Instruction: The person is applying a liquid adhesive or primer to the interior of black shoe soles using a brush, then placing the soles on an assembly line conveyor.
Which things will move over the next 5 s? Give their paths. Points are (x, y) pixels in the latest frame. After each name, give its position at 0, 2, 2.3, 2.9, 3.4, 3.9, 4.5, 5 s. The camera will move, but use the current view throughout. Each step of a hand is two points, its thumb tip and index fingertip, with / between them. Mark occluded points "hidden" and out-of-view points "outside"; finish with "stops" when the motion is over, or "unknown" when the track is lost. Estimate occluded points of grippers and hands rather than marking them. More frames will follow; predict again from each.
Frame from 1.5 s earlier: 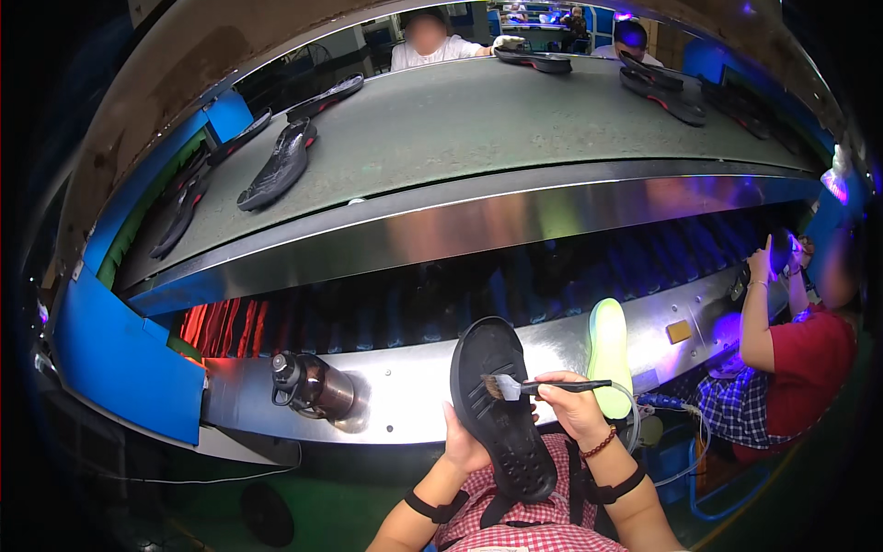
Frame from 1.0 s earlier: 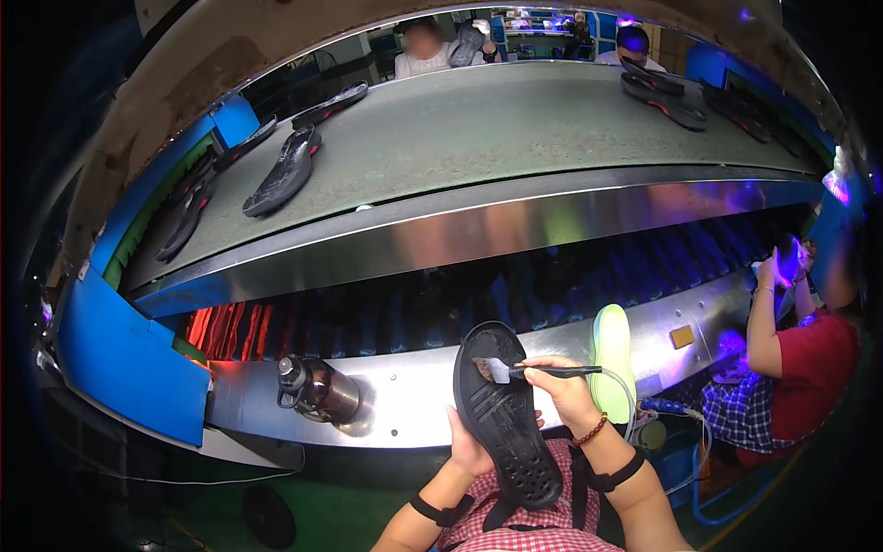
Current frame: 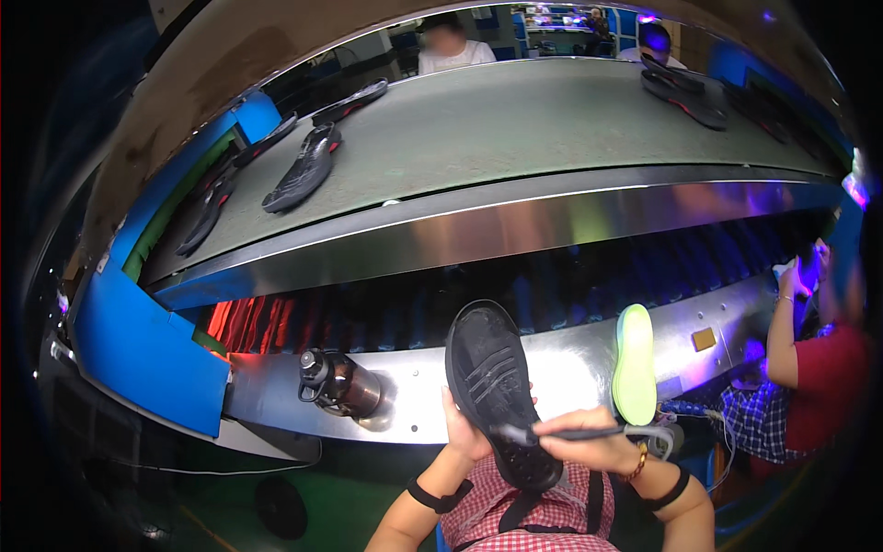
black shoe sole with red accent: (499, 396) (438, 372) (439, 369) (464, 338) (513, 332) (568, 375) (550, 418) (529, 410)
black-handled glue brush with tube: (555, 435) (569, 436) (580, 451) (582, 424) (574, 462) (590, 446) (602, 426) (610, 429)
left hand: (443, 383)/(509, 369) (367, 384)/(444, 331) (366, 382)/(443, 330) (396, 396)/(478, 341) (466, 387)/(521, 361) (534, 394)/(558, 370) (522, 413)/(554, 402) (481, 408)/(515, 397)
right hand: (547, 443)/(540, 429) (560, 450)/(555, 435) (570, 462)/(561, 447) (584, 432)/(572, 421) (576, 468)/(564, 453) (585, 467)/(566, 461) (601, 444)/(582, 438) (610, 442)/(595, 432)

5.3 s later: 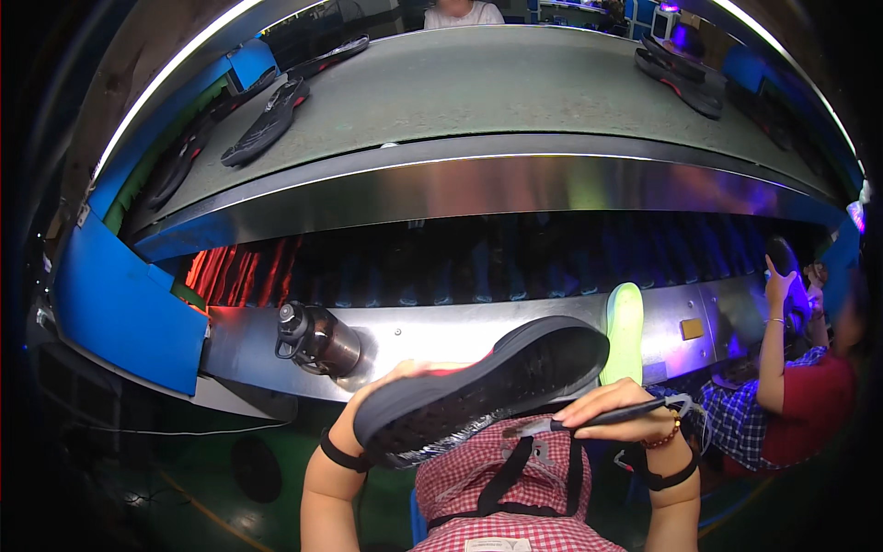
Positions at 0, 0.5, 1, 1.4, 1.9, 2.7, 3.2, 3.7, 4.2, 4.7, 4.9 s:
black shoe sole with red accent: (483, 392) (493, 385) (463, 355) (479, 362) (459, 358) (451, 350) (444, 344) (450, 319) (488, 273) (545, 298) (559, 319)
black-handled glue brush with tube: (579, 420) (549, 390) (526, 444) (537, 414) (556, 427) (573, 435) (581, 406) (576, 402) (543, 431) (566, 418) (566, 437)
left hand: (413, 359)/(461, 362) (444, 344)/(515, 343) (398, 336)/(465, 317) (399, 351)/(486, 313) (375, 353)/(462, 302) (355, 366)/(447, 289) (345, 364)/(439, 283) (368, 317)/(446, 274) (421, 358)/(509, 321) (460, 361)/(520, 340) (478, 366)/(519, 356)
right hand: (579, 438)/(569, 423) (543, 392)/(537, 382) (517, 445)/(515, 434) (521, 421)/(516, 403) (544, 439)/(537, 423) (564, 452)/(553, 438) (576, 419)/(567, 404) (583, 401)/(570, 391) (533, 442)/(523, 425) (559, 435)/(547, 419) (559, 455)/(545, 446)

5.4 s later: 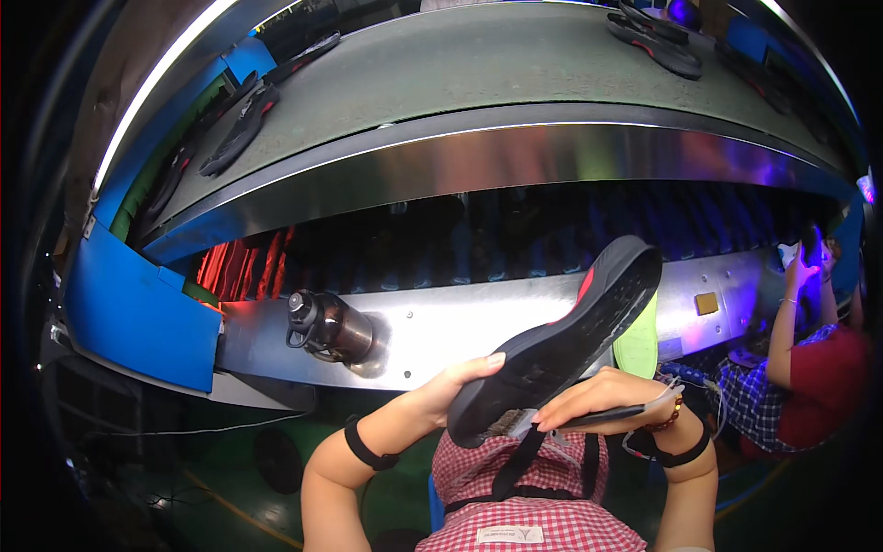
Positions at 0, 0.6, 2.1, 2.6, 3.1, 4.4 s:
black shoe sole with red accent: (557, 345) (546, 367) (521, 348) (544, 319) (524, 324) (515, 321)
black-handled glue brush with tube: (568, 420) (592, 402) (621, 365) (566, 373) (588, 291) (577, 353)
left hand: (498, 361)/(528, 364) (495, 378)/(519, 382) (464, 370)/(493, 369) (483, 347)/(518, 346) (490, 347)/(521, 346) (469, 345)/(506, 342)
right hand: (575, 436)/(550, 428) (597, 412)/(573, 409) (631, 380)/(614, 355) (562, 379)/(551, 368) (584, 295)/(584, 281) (588, 343)/(570, 336)

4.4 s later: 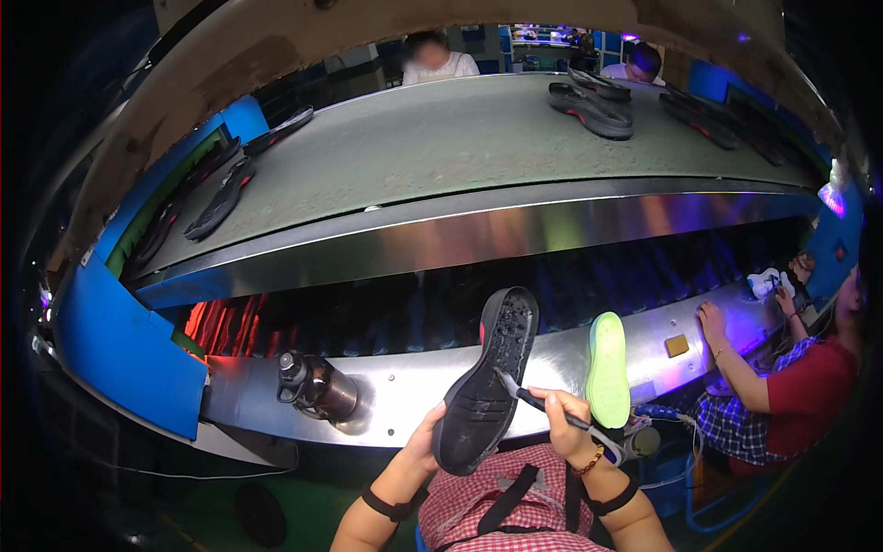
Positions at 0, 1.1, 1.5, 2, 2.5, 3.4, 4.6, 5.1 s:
black shoe sole with red accent: (487, 381) (393, 250) (283, 171) stops
black-handled glue brush with tube: (541, 404) (593, 408) (597, 394) (601, 383) (599, 382) (599, 381) (586, 395) (587, 395)
left hand: (444, 403)/(478, 400) (321, 312)/(390, 282) (351, 272)/(385, 253) (452, 417)/(458, 425) (455, 418)/(461, 423) (452, 417)/(459, 424) (438, 418)/(453, 430) (441, 419)/(455, 429)
right hand: (550, 395)/(534, 390) (635, 395)/(613, 397) (627, 393)/(604, 390) (632, 386)/(598, 383) (625, 380)/(597, 377) (622, 385)/(597, 383) (621, 393)/(599, 393) (622, 394)/(600, 393)

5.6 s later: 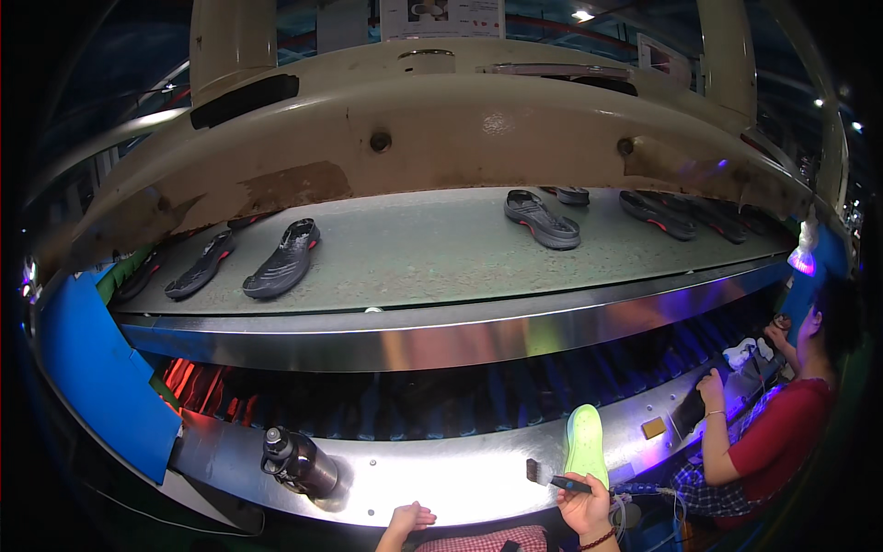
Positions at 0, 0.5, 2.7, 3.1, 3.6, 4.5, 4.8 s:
black-handled glue brush with tube: (559, 480) (557, 481) hidden (606, 474) (600, 456) (498, 474) (501, 469)
black shoe sole with red accent: (542, 219) (542, 219) hidden (570, 276) (442, 346) (463, 501) (467, 504)
right hand: (592, 476)/(570, 477) (592, 477)/(569, 477) (636, 488)/(633, 479) (626, 483)/(622, 475) (597, 463)/(593, 454) (497, 478)/(490, 468) (498, 472)/(492, 463)

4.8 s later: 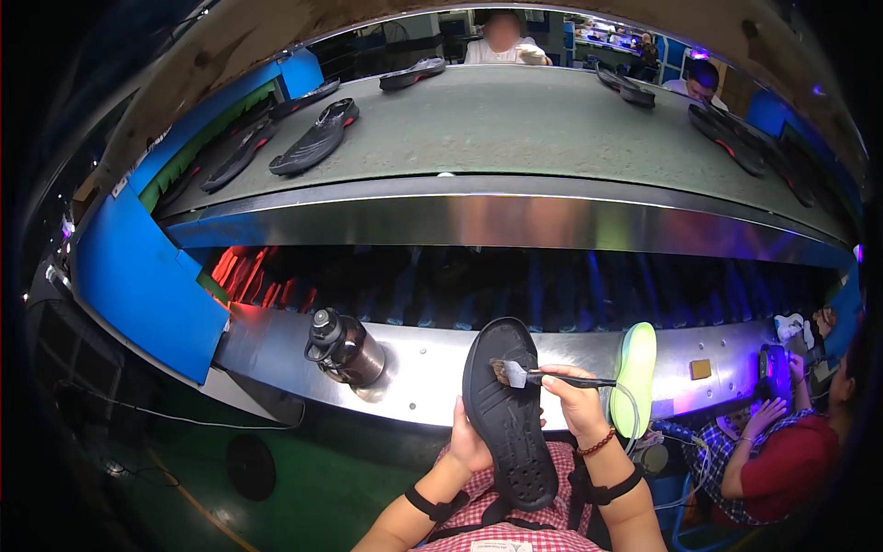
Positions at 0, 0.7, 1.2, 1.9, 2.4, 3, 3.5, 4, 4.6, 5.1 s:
black-handled glue brush with tube: (549, 378) (524, 387) (558, 407) (558, 421) (553, 453) (560, 458) (571, 439) (566, 428) (594, 457) (593, 450)
black shoe sole with red accent: (508, 413) (514, 400) (508, 396) (499, 383) (454, 366) (443, 362) (450, 351) (486, 314) (571, 382) (553, 416)
left hand: (453, 391)/(522, 388) (467, 388)/(511, 376) (446, 382)/(511, 369) (430, 380)/(507, 354) (393, 377)/(472, 337) (372, 373)/(451, 326) (380, 362)/(457, 317) (440, 402)/(495, 350) (524, 419)/(550, 395) (504, 423)/(534, 407)
right hand: (545, 381)/(540, 369) (516, 393)/(513, 380) (548, 421)/(545, 404) (544, 438)/(540, 423) (539, 459)/(533, 442) (551, 466)/(544, 452) (565, 452)/(560, 436) (566, 441)/(557, 423) (585, 467)/(566, 462) (599, 459)/(581, 456)

